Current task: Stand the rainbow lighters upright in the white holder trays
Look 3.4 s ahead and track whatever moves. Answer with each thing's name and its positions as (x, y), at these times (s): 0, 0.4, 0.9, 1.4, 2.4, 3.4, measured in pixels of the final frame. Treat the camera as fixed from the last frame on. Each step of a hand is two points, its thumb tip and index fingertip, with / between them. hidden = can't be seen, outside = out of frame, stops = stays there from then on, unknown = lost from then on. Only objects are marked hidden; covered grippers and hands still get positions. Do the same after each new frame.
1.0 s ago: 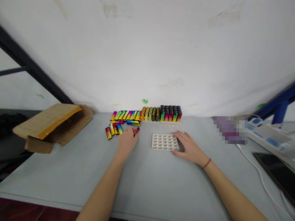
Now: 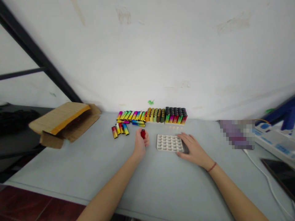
red and yellow lighter: (143, 134) (143, 133) (145, 135) (158, 129) (178, 133) (179, 134)
left hand: (141, 126)/(144, 137) (141, 126)/(144, 137) (143, 128)/(146, 138) (160, 129)/(161, 128) (179, 134)/(178, 132) (133, 129)/(130, 126)
right hand: (178, 152)/(176, 137) (177, 152)/(176, 137) (177, 152)/(176, 137) (177, 152)/(179, 131) (175, 152)/(176, 134) (176, 151)/(177, 135)

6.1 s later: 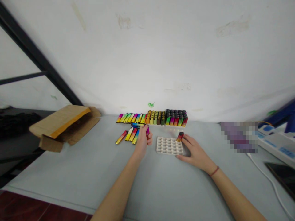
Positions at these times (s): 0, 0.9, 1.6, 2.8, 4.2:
magenta and yellow lighter: (147, 131) (143, 133) (140, 131) (153, 132) (181, 138)
left hand: (149, 123)/(148, 130) (136, 120)/(146, 132) (138, 126)/(140, 135) (154, 127)/(155, 131) (179, 141)/(182, 134)

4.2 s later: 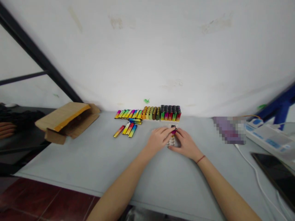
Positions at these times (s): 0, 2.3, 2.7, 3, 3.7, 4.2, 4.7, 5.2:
blue and yellow lighter: (133, 131) (144, 127) (141, 127) (140, 127) (163, 133) (168, 133) (171, 134) (173, 134)
left hand: (171, 134)/(174, 128) (141, 123)/(143, 131) (138, 121)/(142, 129) (138, 122)/(141, 129) (166, 132)/(167, 131) (169, 134)/(172, 131) (170, 136)/(173, 132) (140, 120)/(142, 124)

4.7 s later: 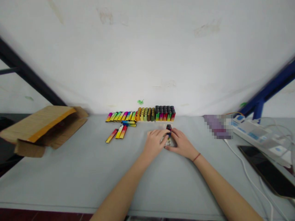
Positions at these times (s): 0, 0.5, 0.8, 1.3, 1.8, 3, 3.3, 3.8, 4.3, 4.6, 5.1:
red and yellow lighter: (112, 136) (112, 136) (113, 132) (114, 132) (124, 126) (140, 132) (141, 132) (142, 132) (143, 132) (160, 134) (166, 137)
left hand: (167, 137)/(170, 133) (135, 122)/(137, 126) (117, 128)/(115, 129) (112, 132)/(112, 132) (125, 120)/(125, 121) (138, 125)/(141, 134) (138, 126)/(143, 135) (139, 125)/(143, 134) (140, 123)/(146, 131) (163, 133)/(163, 131) (169, 139)/(171, 135)

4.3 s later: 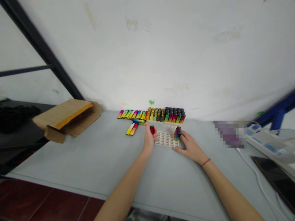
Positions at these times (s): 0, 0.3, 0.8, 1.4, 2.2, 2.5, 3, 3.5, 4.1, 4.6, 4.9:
red and yellow lighter: (153, 130) (169, 133) (175, 138) (178, 139) stops
white and yellow lighter: (130, 129) (130, 129) (130, 129) (130, 129) (131, 127) (129, 125) (143, 126) (148, 127) stops
left hand: (150, 121)/(155, 130) (172, 133)/(172, 131) (178, 140)/(180, 136) (178, 140)/(179, 136) (131, 126)/(129, 126) (129, 124)/(128, 122) (139, 119)/(142, 121) (142, 119)/(149, 122) (145, 122)/(148, 131) (144, 123)/(149, 132) (146, 124)/(149, 132)

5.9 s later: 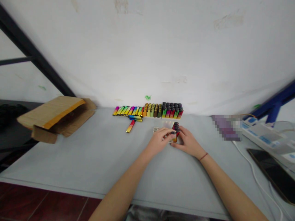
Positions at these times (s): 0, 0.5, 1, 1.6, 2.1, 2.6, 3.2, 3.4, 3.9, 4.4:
white and yellow lighter: (171, 134) (173, 136) (176, 137) stops
red and yellow lighter: (131, 126) (131, 126) (131, 126) (136, 125) (142, 125) (142, 124) (139, 125) (139, 125) (141, 124) (165, 127)
left hand: (174, 135)/(177, 134) (176, 138)/(178, 133) (174, 136)/(177, 130) (138, 125)/(136, 124) (137, 115)/(144, 121) (134, 114)/(144, 125) (137, 120)/(140, 126) (135, 119)/(141, 127) (137, 119)/(142, 125) (166, 127)/(168, 124)

